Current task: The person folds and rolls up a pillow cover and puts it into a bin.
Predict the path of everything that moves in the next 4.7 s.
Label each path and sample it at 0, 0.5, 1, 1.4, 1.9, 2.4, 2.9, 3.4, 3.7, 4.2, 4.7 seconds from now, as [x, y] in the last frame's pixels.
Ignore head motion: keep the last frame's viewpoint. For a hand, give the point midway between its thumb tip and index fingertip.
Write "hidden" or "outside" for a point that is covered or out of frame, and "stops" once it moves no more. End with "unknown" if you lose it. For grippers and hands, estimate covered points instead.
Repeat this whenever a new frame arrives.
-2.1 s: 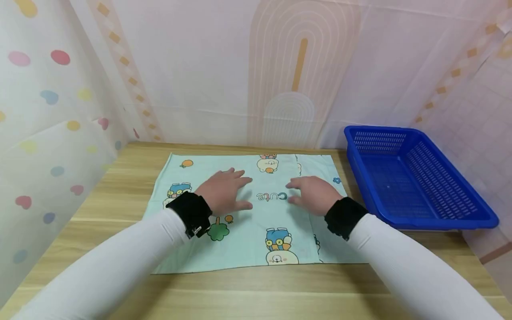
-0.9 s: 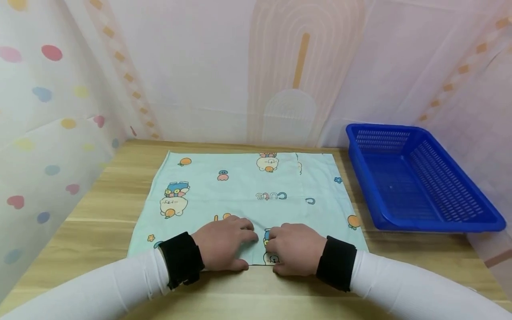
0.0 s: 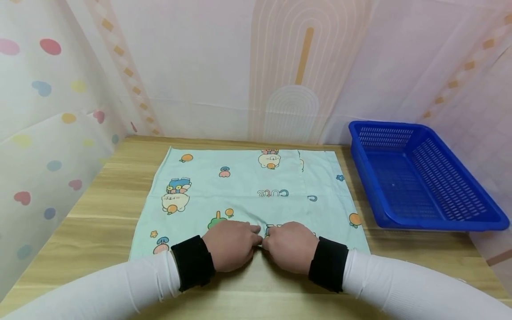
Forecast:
mint green cartoon-print pillow cover: [252, 199] [251, 198] [251, 197] [251, 197] [251, 196] [250, 196] [250, 195] [245, 197] [243, 199] [241, 194] [239, 205]
left hand: [243, 245] [224, 243] [190, 242] [163, 238] [130, 234] [122, 226] [115, 215] [108, 209] [102, 208] [107, 192] [106, 187]
right hand: [259, 248] [288, 248] [316, 248] [334, 245] [340, 239] [341, 238] [342, 234] [340, 229] [338, 220] [336, 199] [339, 194]

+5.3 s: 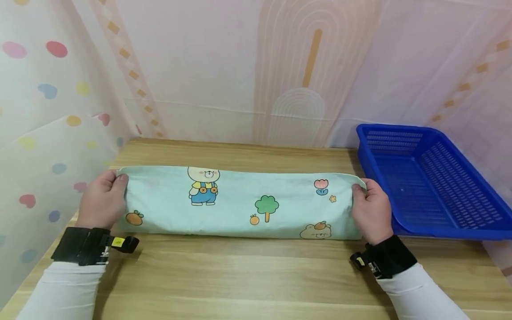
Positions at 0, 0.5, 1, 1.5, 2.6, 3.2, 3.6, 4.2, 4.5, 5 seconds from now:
left hand: [116, 180] [124, 171] [129, 170] [131, 172] [132, 188] [132, 185] [135, 189] [137, 186] [132, 185] [133, 184]
right hand: [340, 182] [339, 177] [335, 173] [333, 176] [326, 198] [326, 199] [326, 198] [324, 200] [329, 199] [329, 201]

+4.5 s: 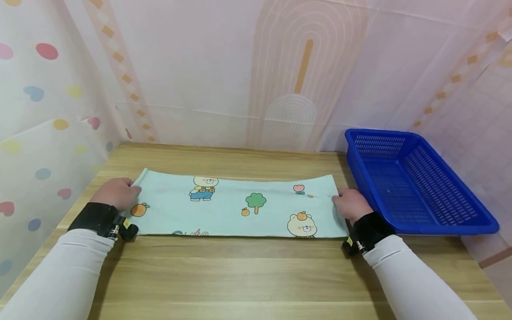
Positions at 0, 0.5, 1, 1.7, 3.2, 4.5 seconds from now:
left hand: [126, 189] [127, 189] [131, 178] [186, 235] [212, 245] [145, 230]
right hand: [321, 200] [321, 202] [315, 196] [263, 246] [260, 243] [295, 231]

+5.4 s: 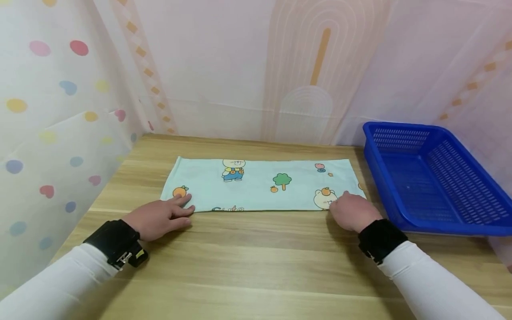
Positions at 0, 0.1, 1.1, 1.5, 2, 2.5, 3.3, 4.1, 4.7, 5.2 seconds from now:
left hand: [184, 214] [189, 213] [197, 228] [176, 179] [170, 170] [168, 173] [170, 176] [171, 176] [170, 176] [172, 172]
right hand: [322, 212] [309, 208] [251, 216] [254, 219] [207, 224] [156, 233] [152, 233] [157, 236] [161, 235] [155, 233]

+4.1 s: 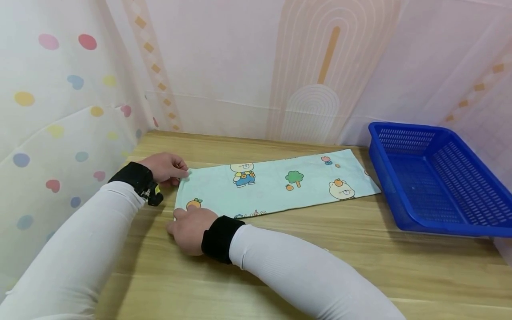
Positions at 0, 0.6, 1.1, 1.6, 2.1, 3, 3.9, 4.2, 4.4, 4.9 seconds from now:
right hand: [165, 235] [168, 233] [163, 232] [163, 227] [165, 229] [176, 235] [174, 227] [178, 221] [179, 222] [185, 222]

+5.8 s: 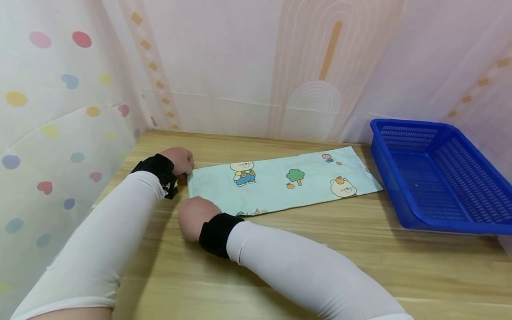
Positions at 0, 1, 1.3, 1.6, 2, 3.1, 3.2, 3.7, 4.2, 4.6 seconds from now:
left hand: [176, 171] [180, 172] [177, 170] [182, 171] [180, 175] [185, 171] [185, 171] [185, 174] [186, 176] [188, 171]
right hand: [179, 223] [186, 223] [188, 220] [187, 219] [185, 221] [196, 219] [197, 219] [192, 217] [192, 217] [196, 217]

